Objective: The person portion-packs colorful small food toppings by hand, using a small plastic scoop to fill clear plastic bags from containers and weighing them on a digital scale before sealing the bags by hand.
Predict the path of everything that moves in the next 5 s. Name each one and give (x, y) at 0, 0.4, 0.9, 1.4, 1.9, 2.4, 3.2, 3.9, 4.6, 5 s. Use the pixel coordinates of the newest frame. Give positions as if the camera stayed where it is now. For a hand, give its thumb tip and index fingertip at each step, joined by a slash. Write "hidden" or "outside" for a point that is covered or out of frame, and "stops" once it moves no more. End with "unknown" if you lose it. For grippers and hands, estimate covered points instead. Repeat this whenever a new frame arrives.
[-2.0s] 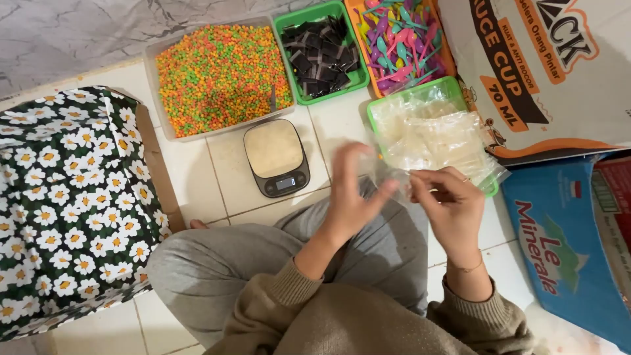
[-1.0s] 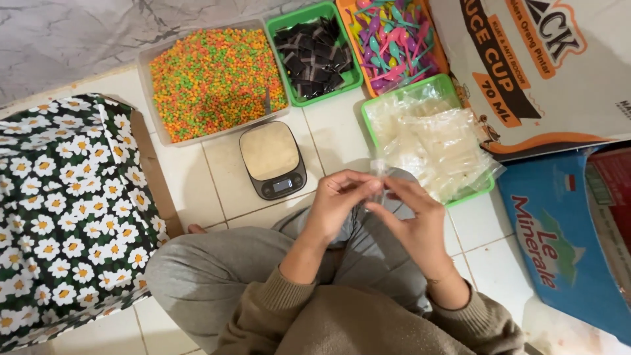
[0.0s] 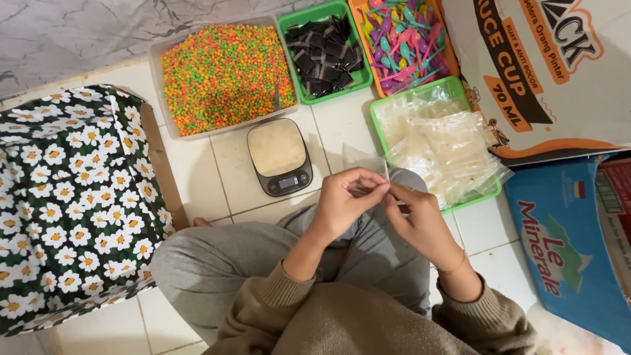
clear plastic bag: (369, 170) (373, 172) (375, 174) (365, 139) (355, 123) (349, 119) (352, 150) (342, 145) (327, 153) (278, 135)
small teal plastic spoon: hidden hidden hidden hidden hidden (420, 95) (353, 146) (338, 142) (324, 157) (275, 139)
left hand: (388, 190)/(385, 181) (375, 193)/(368, 149) (382, 184)/(387, 157) (375, 146)/(371, 118) (368, 129)/(359, 102) (362, 124)/(348, 97) (363, 157)/(358, 122) (369, 171)/(333, 132) (346, 190)/(315, 120) (303, 143)/(274, 107)
right hand: (388, 199)/(378, 184) (389, 172)/(385, 163) (397, 177)/(388, 171) (397, 73)/(397, 68) (390, 75)/(394, 69) (406, 102)/(406, 92) (355, 148)/(354, 149) (361, 150)/(357, 154) (342, 160)/(343, 167) (305, 125)/(298, 117)

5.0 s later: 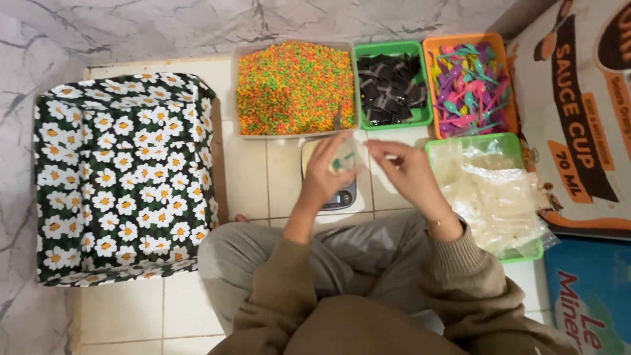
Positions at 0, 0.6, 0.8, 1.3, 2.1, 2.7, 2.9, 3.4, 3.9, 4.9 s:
clear plastic bag: (345, 158) (305, 110) (301, 108) (298, 108) (311, 77) (311, 78) (309, 79) (309, 80) (310, 83) (306, 73)
small teal plastic spoon: (341, 161) (306, 109) (301, 106) (300, 106) hidden hidden hidden hidden hidden hidden
metal spoon: (337, 117) (342, 117) (348, 109) (353, 100) (358, 55) (347, 55) (361, 68) (350, 99) (363, 63) (359, 74)
left hand: (365, 170)/(349, 131) (323, 120)/(308, 91) (315, 115)/(300, 89) (312, 112)/(298, 88) (323, 83)/(305, 60) (321, 84)/(303, 61) (321, 84)/(303, 63) (325, 85)/(305, 62) (325, 87)/(305, 65) (324, 81)/(298, 56)
right hand: (374, 155)/(368, 146) (335, 121)/(350, 124) (348, 114)/(351, 118) (359, 97)/(356, 106) (384, 49)/(383, 57) (372, 56)/(371, 62) (381, 67)/(379, 72) (368, 95)/(367, 102) (389, 55)/(388, 64) (377, 71)/(379, 73)

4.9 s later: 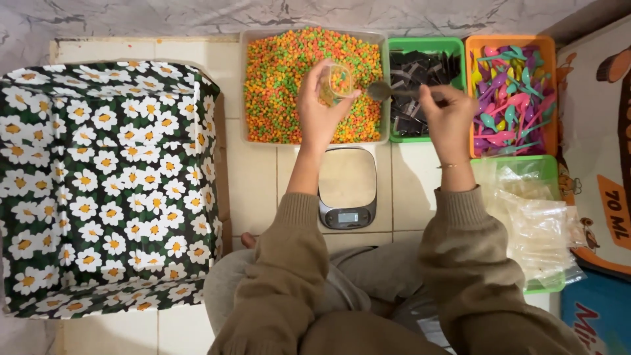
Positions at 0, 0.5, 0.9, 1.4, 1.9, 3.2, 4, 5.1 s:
clear plastic bag: (336, 84) (331, 83) (330, 89) (346, 90) (344, 88) (353, 89) (332, 84) (328, 85)
metal spoon: (402, 93) (384, 114) (385, 109) (403, 71) (359, 86) (368, 90) (402, 96) (396, 69)
left hand: (357, 95)/(330, 61) (351, 94)/(323, 62) (346, 98)/(324, 70) (360, 97)/(339, 68) (361, 93)/(337, 66) (364, 99)/(350, 62) (349, 95)/(324, 59) (342, 96)/(319, 62)
right hand: (423, 90)/(425, 93) (391, 114)/(390, 117) (409, 107)/(404, 113) (432, 58)/(429, 69) (367, 74)/(371, 91) (379, 96)/(382, 101) (428, 93)/(428, 97) (430, 60)/(427, 69)

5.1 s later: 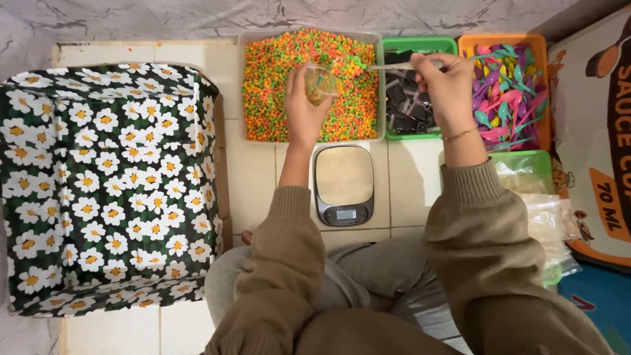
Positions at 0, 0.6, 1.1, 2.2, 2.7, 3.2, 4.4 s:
clear plastic bag: (320, 84) (326, 82) (325, 81) (321, 83) (321, 85) (321, 83) (364, 174)
metal spoon: (385, 67) (359, 64) (378, 104) (372, 62) (336, 84) (376, 62) (380, 120)
left hand: (334, 95)/(311, 62) (347, 92)/(317, 56) (343, 89)/(316, 59) (336, 95)/(309, 60) (340, 92)/(314, 57) (338, 94)/(310, 58) (372, 195)/(377, 156)
right hand: (416, 57)/(414, 66) (377, 68)/(382, 77) (390, 100)/(392, 106) (401, 52)/(401, 61) (348, 85)/(352, 89) (408, 61)/(409, 63) (385, 122)/(389, 122)

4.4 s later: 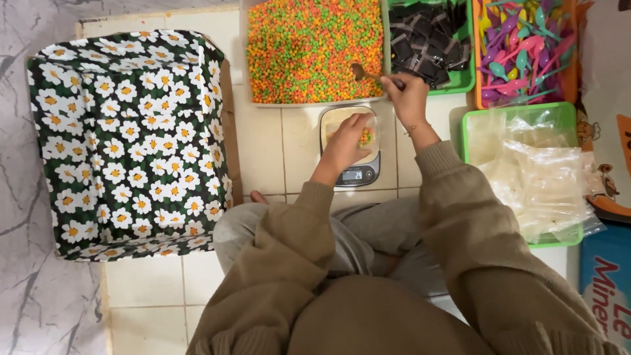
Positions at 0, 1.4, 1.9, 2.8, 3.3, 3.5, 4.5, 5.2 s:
clear plastic bag: (363, 136) (357, 135) (357, 138) (349, 138) (349, 138) (349, 138) (349, 138) (375, 149)
left hand: (369, 157)/(373, 115) (369, 155)/(373, 116) (369, 158)/(370, 114) (280, 88)/(277, 78) (246, 136)/(245, 131) (251, 137)/(250, 131) (294, 131)/(286, 123) (400, 166)/(371, 121)
right hand: (382, 80)/(386, 81) (409, 123)/(405, 122) (414, 123)/(410, 120) (414, 132)/(409, 126) (396, 141)/(394, 136) (387, 142)/(388, 140) (378, 146)/(382, 144) (404, 159)/(399, 156)

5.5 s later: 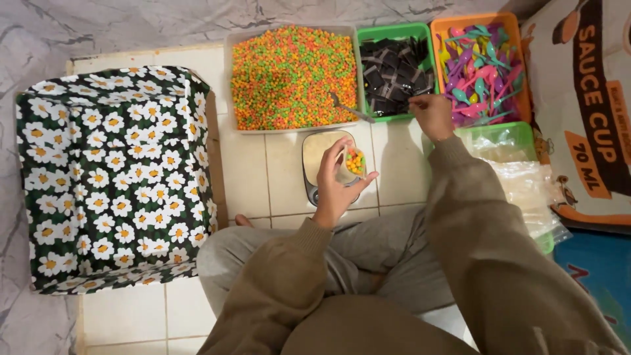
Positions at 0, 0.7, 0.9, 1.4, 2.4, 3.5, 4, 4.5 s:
clear plastic bag: (352, 163) (353, 161) (354, 161) (356, 164) (359, 178) (363, 183) (369, 182) (360, 191)
small black sachet: hidden hidden (406, 104) (380, 154) (364, 170) (368, 179) (371, 176) (366, 192)
left hand: (379, 175)/(346, 138) (377, 174)/(347, 136) (377, 174)/(347, 137) (377, 175)/(347, 139) (378, 182)/(357, 146) (379, 184)/(362, 153) (385, 186)/(362, 155) (367, 175)/(370, 172)
right hand: (412, 107)/(410, 100) (400, 113)/(405, 103) (403, 108)/(406, 103) (385, 153)/(383, 143) (375, 176)/(375, 174) (376, 180)/(372, 183) (372, 172)/(384, 163) (370, 184)/(375, 162)

